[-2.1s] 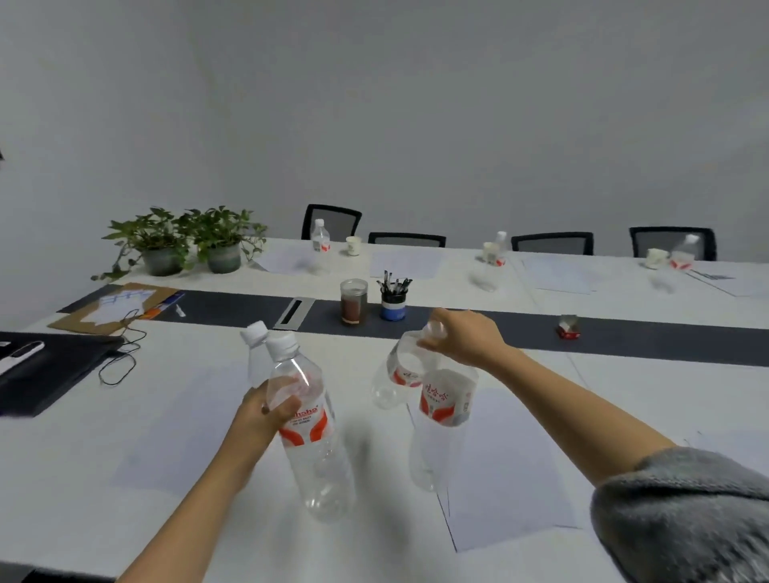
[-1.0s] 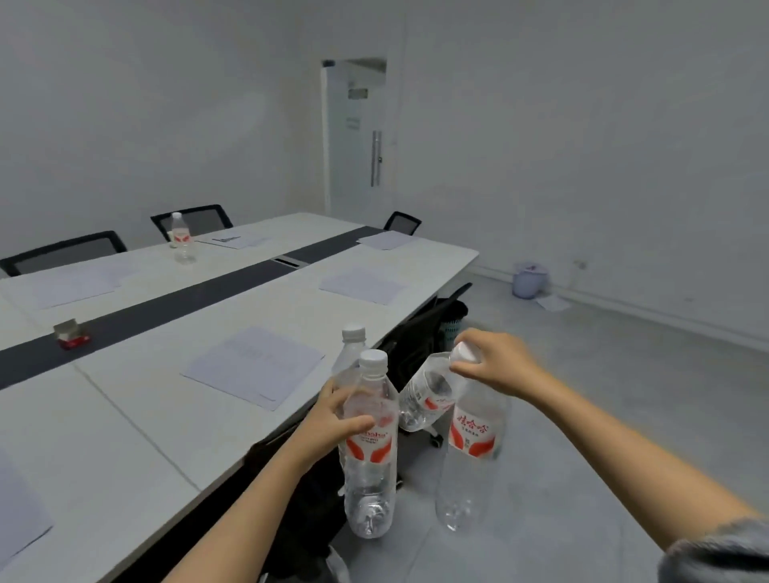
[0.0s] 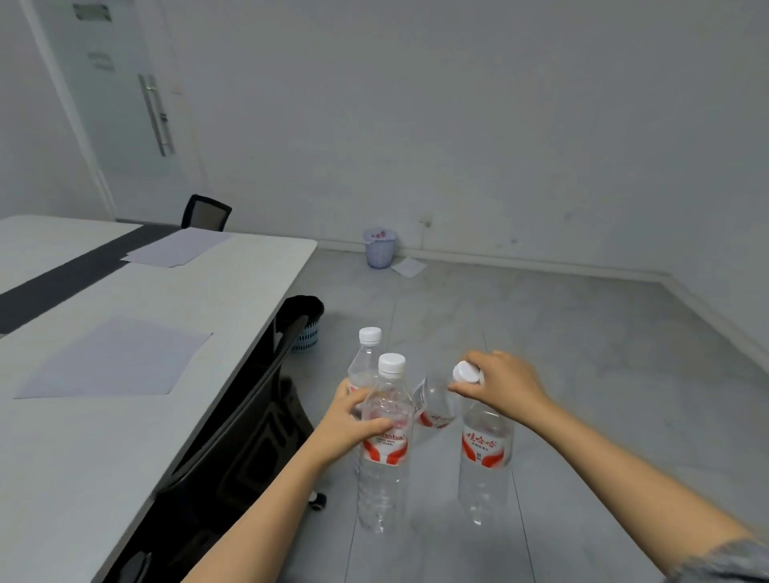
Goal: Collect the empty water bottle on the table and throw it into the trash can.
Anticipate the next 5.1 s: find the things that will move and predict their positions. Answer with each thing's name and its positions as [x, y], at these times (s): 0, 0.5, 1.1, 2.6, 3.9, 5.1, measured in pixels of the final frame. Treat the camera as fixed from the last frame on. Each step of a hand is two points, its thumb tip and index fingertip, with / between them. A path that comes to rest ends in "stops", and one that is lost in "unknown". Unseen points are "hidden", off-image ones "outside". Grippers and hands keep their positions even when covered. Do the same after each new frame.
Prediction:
clear water bottle with red label: [384, 445] [402, 345] [360, 311] [289, 292] [297, 285] [283, 362]
clear water bottle with red label: [364, 375] [385, 288] [339, 268] [262, 260] [280, 265] [288, 320]
clear water bottle with red label: [484, 450] [477, 317] [421, 267] [329, 235] hidden [307, 272]
clear water bottle with red label: [434, 404] [445, 295] [396, 267] [310, 255] stops
left hand: [399, 427]/[395, 388] [431, 285]/[425, 275] [374, 245]/[368, 243] [300, 209]/[293, 217] [300, 189]/[296, 202] [290, 250]/[281, 262]
right hand: [444, 379]/[462, 367] [459, 276]/[461, 268] [403, 244]/[404, 240] [318, 227]/[319, 228] [307, 232]/[300, 235] [299, 245]/[283, 242]

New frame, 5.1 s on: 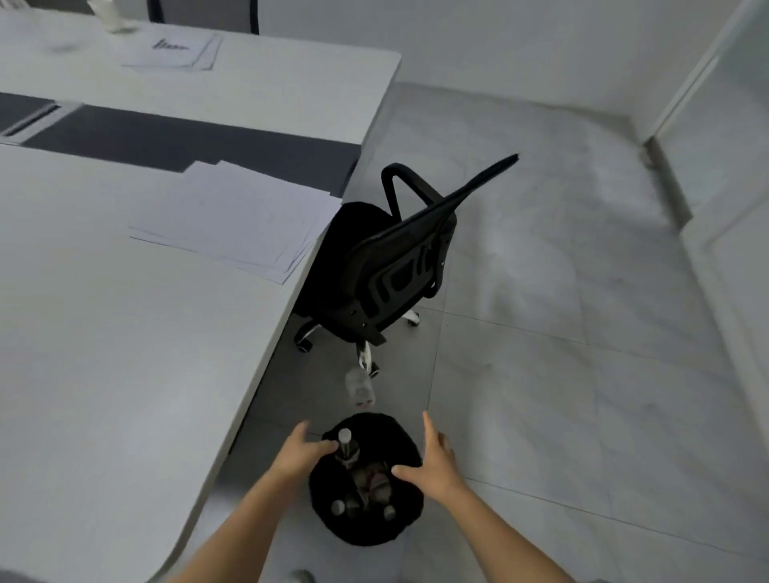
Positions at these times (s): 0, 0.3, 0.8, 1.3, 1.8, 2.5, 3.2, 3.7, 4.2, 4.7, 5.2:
clear water bottle with red label: [359, 387] [359, 387] [359, 387] [359, 387] [359, 387] [359, 387] [282, 475] [246, 555] [273, 559] [328, 515] [331, 553]
left hand: [336, 442]/[308, 420] [306, 386]/[311, 380] [223, 398]/[233, 388] [165, 527]/[166, 509] outside outside outside outside outside outside/[191, 579] outside
right hand: [389, 464]/[427, 407] [389, 411]/[425, 351] [356, 382]/[383, 323] [310, 514]/[313, 444] outside/[230, 558] [276, 498]/[274, 471] [293, 469]/[298, 434] [255, 517]/[258, 480] [278, 530]/[278, 480] [319, 488]/[326, 434] [298, 490]/[312, 421]

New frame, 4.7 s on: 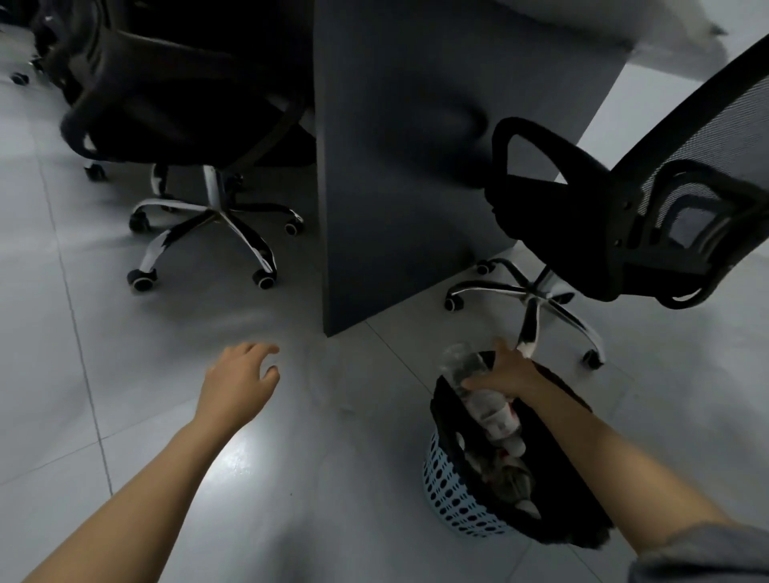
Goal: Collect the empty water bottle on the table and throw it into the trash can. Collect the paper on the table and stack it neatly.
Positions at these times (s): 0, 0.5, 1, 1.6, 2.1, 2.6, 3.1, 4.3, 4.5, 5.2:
clear water bottle with red label: [483, 397] [570, 356] hidden hidden hidden hidden hidden hidden hidden hidden
white paper sheets with a column of writing: [609, 4] [609, 4] [609, 4] [609, 4] [605, 1] outside [523, 19] outside outside outside
left hand: [272, 361]/[273, 342] [243, 107]/[251, 103] outside outside outside outside outside outside outside outside
right hand: [458, 382]/[496, 335] [580, 215]/[602, 193] outside outside outside outside outside/[666, 1] outside outside outside

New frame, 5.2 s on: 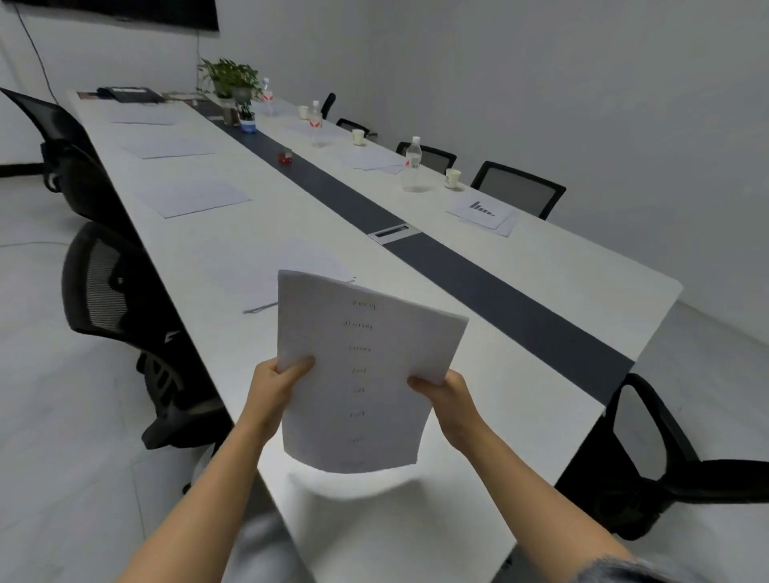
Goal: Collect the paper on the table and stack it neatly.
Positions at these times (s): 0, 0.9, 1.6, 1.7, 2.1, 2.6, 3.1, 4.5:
white paper sheets with a column of writing: [362, 375] [320, 282] [258, 269] [246, 276] [195, 289] [189, 282] [190, 281] [165, 202]
white paper sheets: [255, 274] [255, 274] [255, 274] [255, 274] [231, 296] [227, 289] [233, 282] hidden
left hand: [317, 360]/[320, 359] [195, 282]/[202, 282] [216, 265]/[219, 269] [214, 273]/[217, 276] [186, 289]/[191, 288] [191, 284]/[191, 299] [174, 297]/[194, 294] [173, 204]/[198, 204]
right hand: [405, 381]/[401, 370] [329, 327]/[334, 328] [284, 306]/[293, 309] [273, 315]/[286, 318] [235, 342]/[250, 347] [225, 335]/[241, 343] [231, 332]/[245, 338] [209, 221]/[226, 223]

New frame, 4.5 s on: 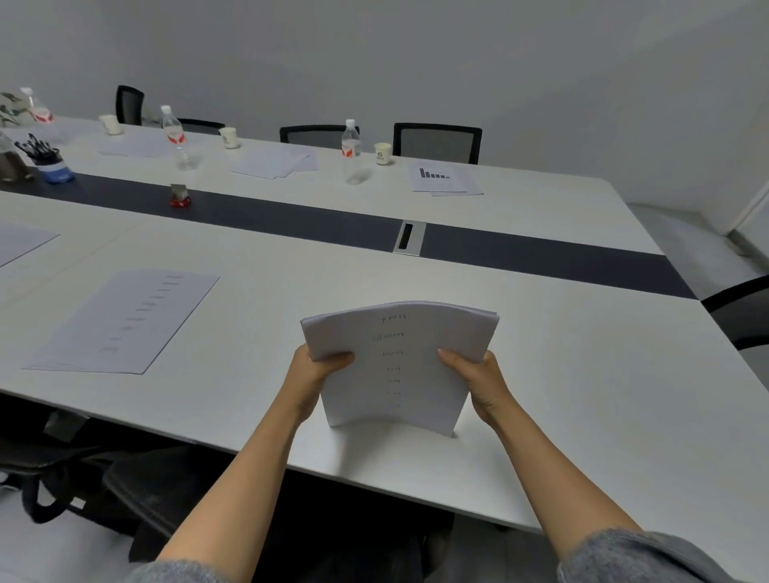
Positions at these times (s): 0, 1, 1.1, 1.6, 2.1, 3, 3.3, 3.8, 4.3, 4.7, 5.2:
white paper sheets with a column of writing: [395, 367] [154, 303] [160, 313] [132, 300] [115, 326] [90, 348] [93, 350] [92, 353] [42, 257] [36, 266] [8, 262]
left hand: [357, 360]/[356, 336] outside outside outside [28, 340]/[38, 338] [41, 356]/[30, 361] [37, 353]/[43, 353] [41, 363]/[63, 356] outside/[6, 270] outside/[2, 247] outside
right hand: [433, 352]/[437, 340] [195, 359]/[192, 356] [189, 363]/[199, 353] [148, 338]/[156, 337] [145, 345]/[165, 350] [149, 363]/[158, 354] [146, 364]/[161, 358] [139, 372]/[156, 364] [87, 269]/[90, 260] [82, 266]/[79, 257] [64, 245]/[63, 229]

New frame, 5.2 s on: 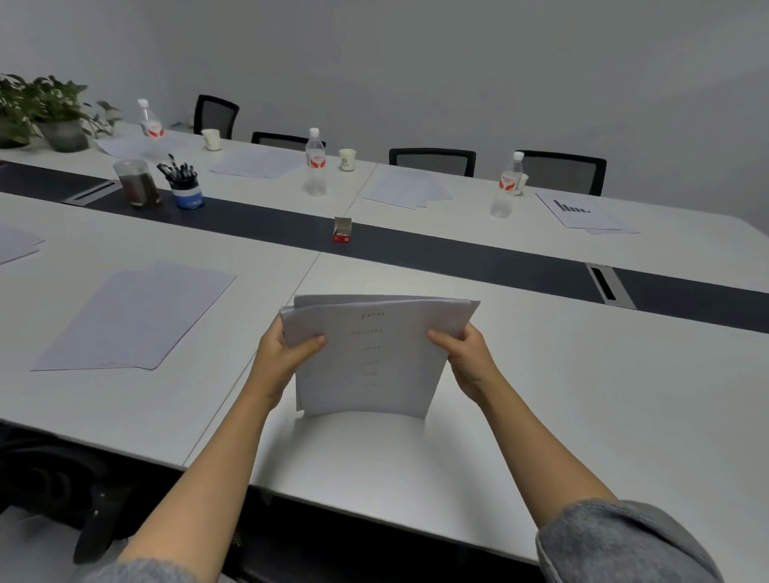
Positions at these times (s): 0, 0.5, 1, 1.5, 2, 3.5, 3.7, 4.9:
white paper sheets with a column of writing: [373, 357] [364, 354] [305, 329] [224, 336] [13, 383] [136, 326] [119, 346] [65, 277]
white paper sheets: [138, 317] [138, 317] [138, 317] [138, 317] [138, 317] [138, 317] [46, 315] outside
left hand: [328, 340]/[319, 312] [320, 333]/[318, 312] [227, 309]/[227, 304] [151, 424]/[159, 412] outside [57, 337]/[51, 347] [64, 342]/[54, 346] [9, 303]/[28, 293]
right hand: [423, 332]/[426, 313] [411, 308]/[416, 295] [377, 360]/[371, 361] [288, 388]/[283, 382] [95, 436]/[94, 437] [168, 356]/[168, 359] [167, 366]/[176, 367] [82, 282]/[123, 272]

